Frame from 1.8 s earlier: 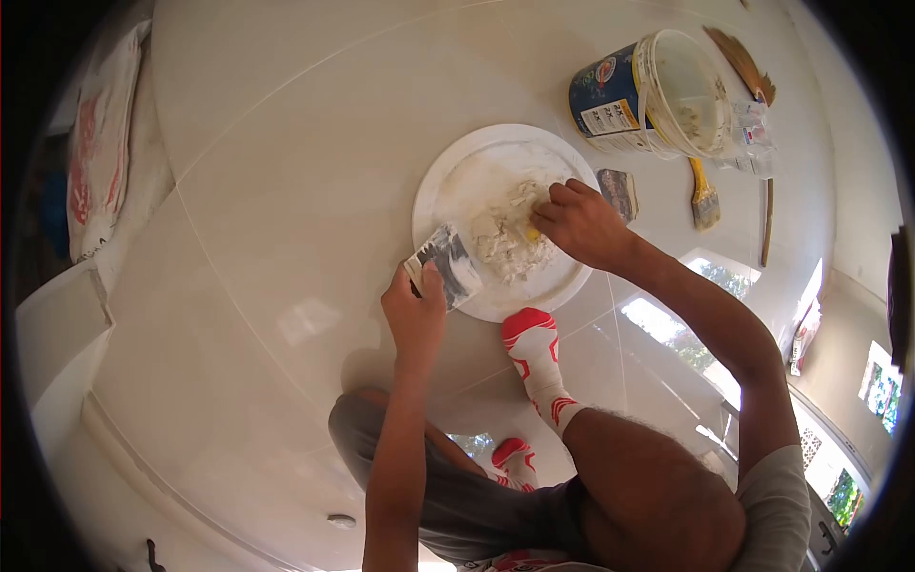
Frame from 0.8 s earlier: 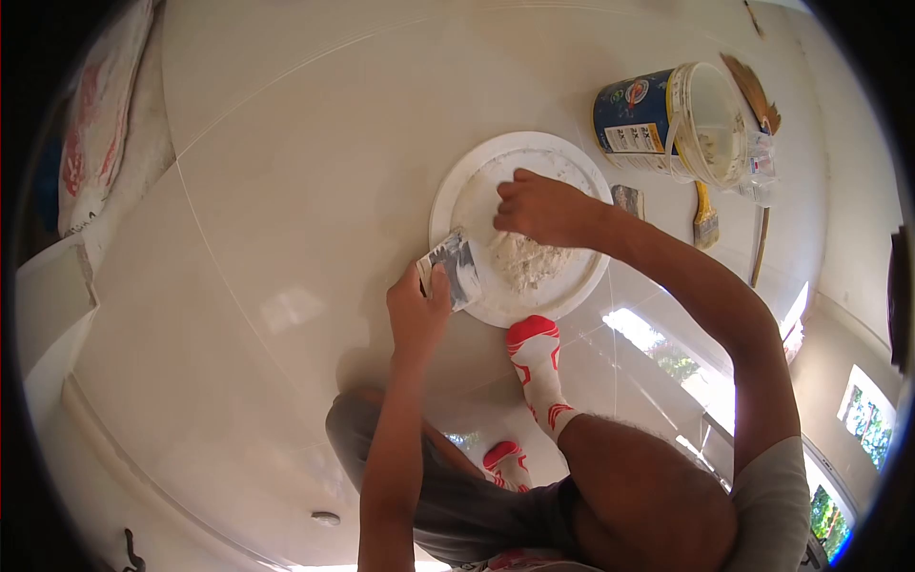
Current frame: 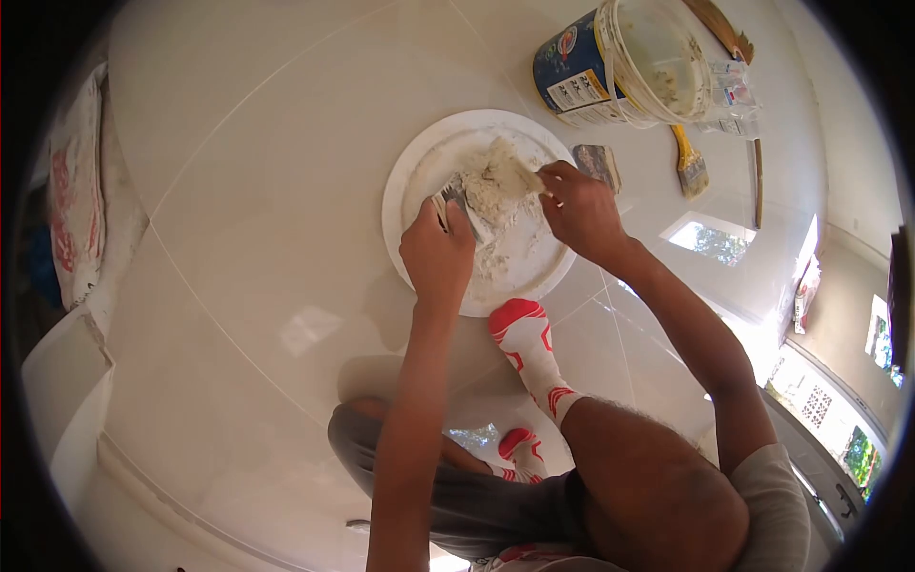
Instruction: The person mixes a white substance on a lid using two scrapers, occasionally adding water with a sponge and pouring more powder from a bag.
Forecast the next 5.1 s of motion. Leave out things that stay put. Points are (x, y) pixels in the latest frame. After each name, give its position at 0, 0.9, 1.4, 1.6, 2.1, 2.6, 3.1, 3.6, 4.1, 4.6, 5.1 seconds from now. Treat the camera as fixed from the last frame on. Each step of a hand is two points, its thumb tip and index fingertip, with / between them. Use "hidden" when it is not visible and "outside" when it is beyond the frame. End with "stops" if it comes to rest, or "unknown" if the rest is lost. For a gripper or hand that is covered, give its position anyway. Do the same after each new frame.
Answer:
wide metal scraper: (460, 207) (417, 260) (435, 260) (448, 260) (449, 254) (504, 257) (497, 258) (406, 246) (379, 250) (372, 250) (367, 242)
yellow plastic scraper: (519, 174) (495, 212) (497, 205) (509, 215) (543, 211) (549, 245) (540, 226) (532, 209) (561, 250) (501, 265) (522, 201)
left hand: (452, 209)/(446, 224) (403, 259)/(402, 266) (419, 255)/(417, 259) (434, 254)/(431, 260) (448, 265)/(444, 256) (500, 297)/(515, 264) (483, 281)/(498, 263) (375, 244)/(386, 252) (352, 246)/(361, 271) (344, 244)/(356, 261) (341, 242)/(352, 261)
right hand: (548, 204)/(544, 192) (529, 223)/(523, 215) (526, 211)/(516, 204) (541, 203)/(524, 201) (549, 221)/(539, 210) (558, 238)/(550, 246) (540, 220)/(542, 215) (533, 219)/(535, 221) (565, 268)/(564, 263) (506, 277)/(505, 272) (519, 235)/(521, 213)

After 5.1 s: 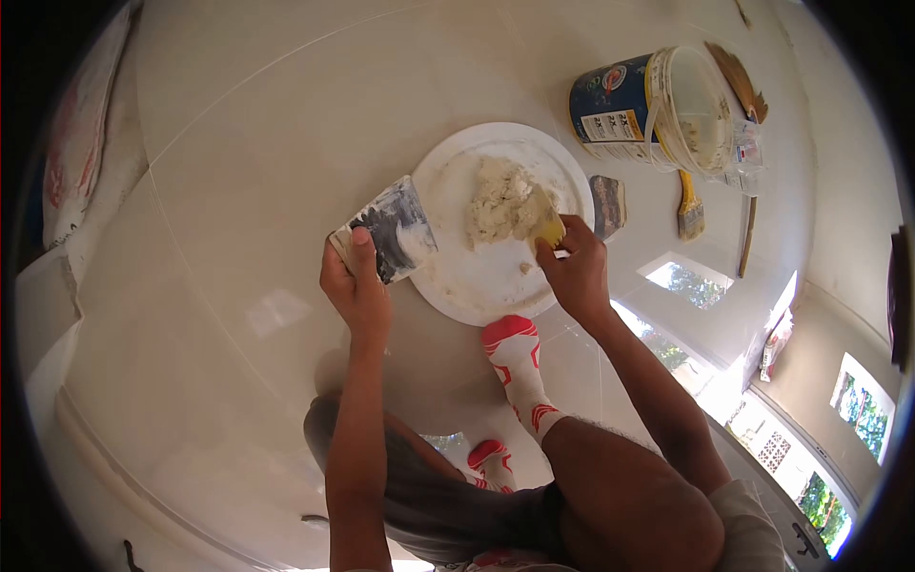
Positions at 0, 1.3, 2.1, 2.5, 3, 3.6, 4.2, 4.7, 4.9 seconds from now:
wide metal scraper: (389, 232) (411, 244) (405, 245) (405, 242) (403, 244) (402, 243) (401, 242) (391, 243) (393, 243)
yellow plastic scraper: (542, 219) hidden (555, 272) (530, 202) hidden hidden hidden (562, 178) (575, 238)
left hand: (364, 227)/(368, 249) (386, 232)/(388, 251) (386, 237)/(386, 241) (380, 236)/(383, 256) (377, 234)/(380, 251) (375, 234)/(381, 245) stops
right hand: (534, 251)/(538, 231) (550, 246)/(537, 237) (560, 287)/(555, 277) (542, 231)/(542, 221) (527, 226)/(527, 224) (535, 223)/(523, 218) (515, 175)/(499, 175) (581, 185)/(575, 172) (581, 244)/(579, 242)

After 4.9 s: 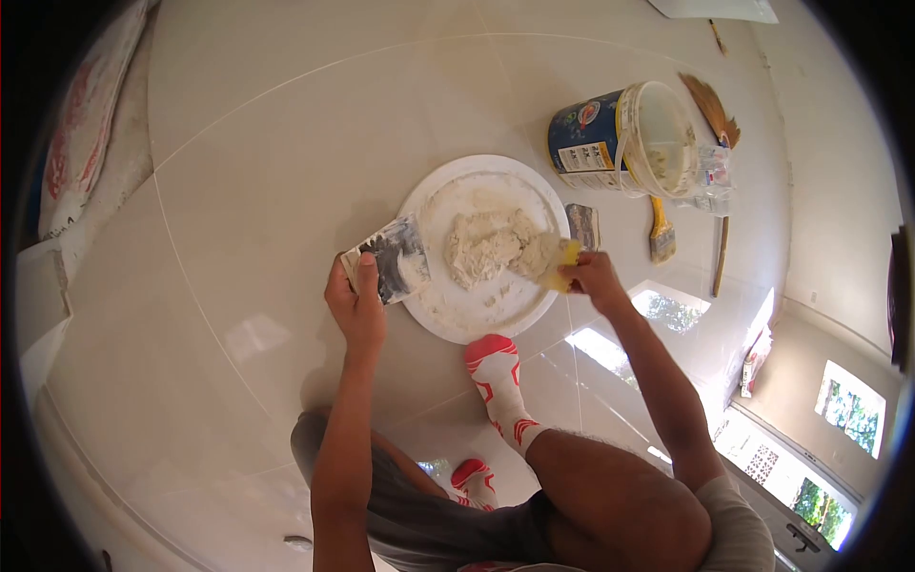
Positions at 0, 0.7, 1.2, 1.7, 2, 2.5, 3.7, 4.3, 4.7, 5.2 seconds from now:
wide metal scraper: (389, 260) (390, 261) (390, 261) (384, 260) (389, 260) (389, 260) (497, 290) (433, 263) (410, 253) (400, 255)
yellow plastic scraper: (552, 262) (510, 268) (506, 278) (546, 295) (529, 253) (501, 273) (531, 323) (561, 289) (518, 241) (543, 265)
left hand: (368, 253)/(373, 267) (366, 252)/(371, 268) (365, 252)/(371, 267) (362, 253)/(368, 266) (367, 252)/(373, 265) (366, 251)/(371, 265) (486, 323)/(507, 302) (429, 271)/(421, 273) (399, 257)/(392, 266) (383, 254)/(380, 269)
right hand: (558, 267)/(556, 266) (529, 285)/(521, 274) (531, 278)/(517, 270) (546, 302)/(544, 298) (524, 265)/(520, 256) (525, 275)/(515, 266) (551, 318)/(545, 320) (565, 294)/(563, 293) (523, 274)/(517, 262) (556, 279)/(552, 271)

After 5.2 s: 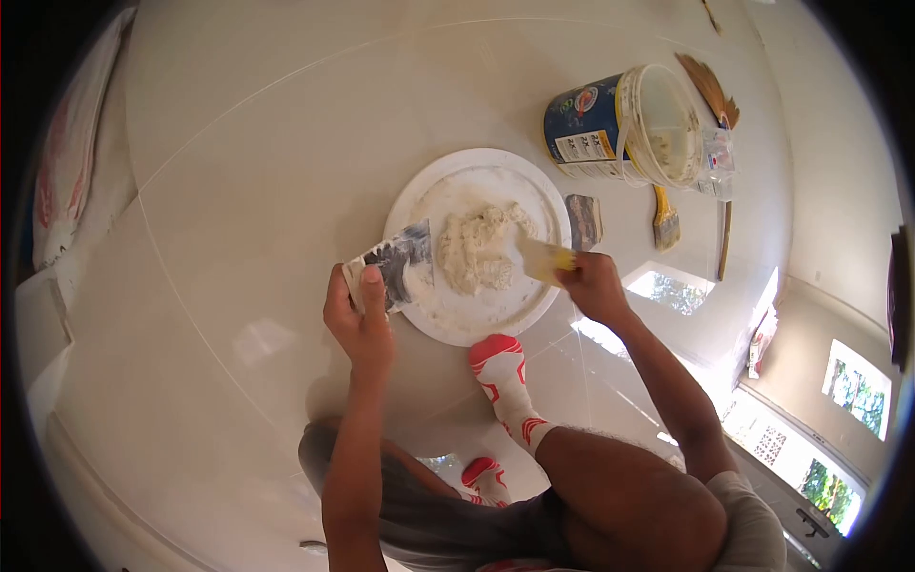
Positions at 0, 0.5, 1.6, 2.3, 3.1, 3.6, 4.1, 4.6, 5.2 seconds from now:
yellow plastic scraper: (545, 262) (482, 243) (436, 211) (547, 299) (488, 249) (519, 247) (519, 235) (487, 238) (516, 189)
left hand: (375, 266)/(374, 281) (360, 267)/(364, 251) (347, 269)/(361, 251) (344, 266)/(362, 246) (342, 267)/(360, 244) (342, 268)/(358, 245) (344, 266)/(359, 243) stops
right hand: (559, 275)/(554, 267) (511, 253)/(503, 241) (462, 213)/(452, 200) (549, 308)/(546, 296) (520, 264)/(514, 256) (547, 263)/(538, 254) (518, 250)/(515, 237) (520, 249)/(506, 240) (530, 192)/(529, 183)

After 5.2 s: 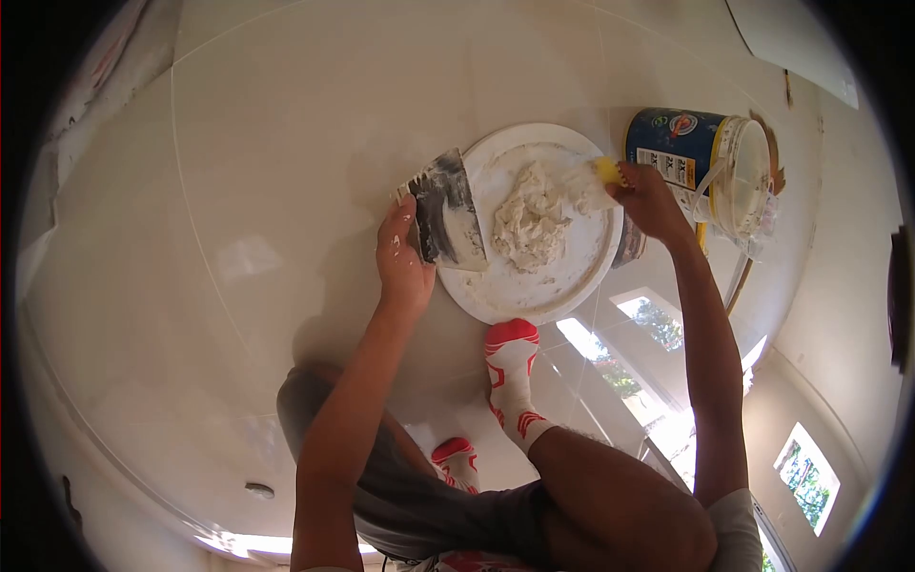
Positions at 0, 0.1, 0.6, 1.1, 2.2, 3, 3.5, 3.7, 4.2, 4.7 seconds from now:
yellow plastic scraper: (593, 182) (576, 153) (558, 263) (550, 273) (508, 289) (579, 232) (548, 234) (546, 233) (537, 293) (554, 231)
right hand: (608, 190)/(607, 181) (589, 167)/(589, 155) (587, 280)/(574, 272) (552, 281)/(547, 274) (503, 299)/(503, 289) (573, 265)/(574, 244) (578, 263)/(560, 249) (579, 259)/(561, 246) (545, 301)/(540, 291) (579, 258)/(564, 239)

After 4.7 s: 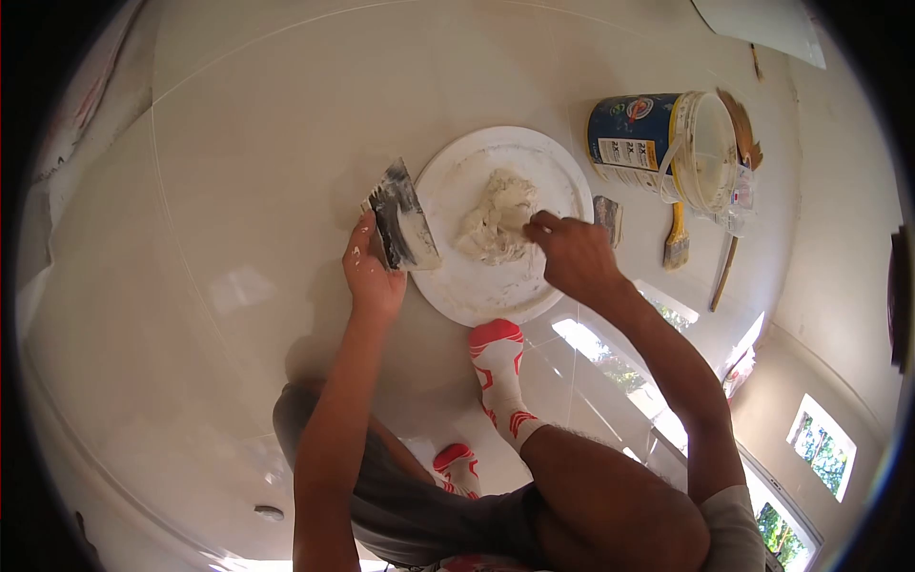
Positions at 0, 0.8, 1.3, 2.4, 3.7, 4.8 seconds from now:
wide metal scraper: (402, 219) (403, 220) (406, 218) (518, 287) (501, 257) (383, 237)
yellow plastic scraper: (520, 229) (502, 193) (553, 246) (562, 250) (574, 219) (578, 269)
left hand: (360, 217)/(380, 199) (362, 220)/(382, 200) (362, 219)/(382, 200) (500, 308)/(512, 290) (458, 266)/(470, 246) (365, 211)/(386, 230)
right hand: (548, 252)/(531, 235) (542, 185)/(519, 183) (558, 250)/(556, 248) (570, 256)/(558, 260) (591, 226)/(591, 219) (582, 292)/(576, 278)

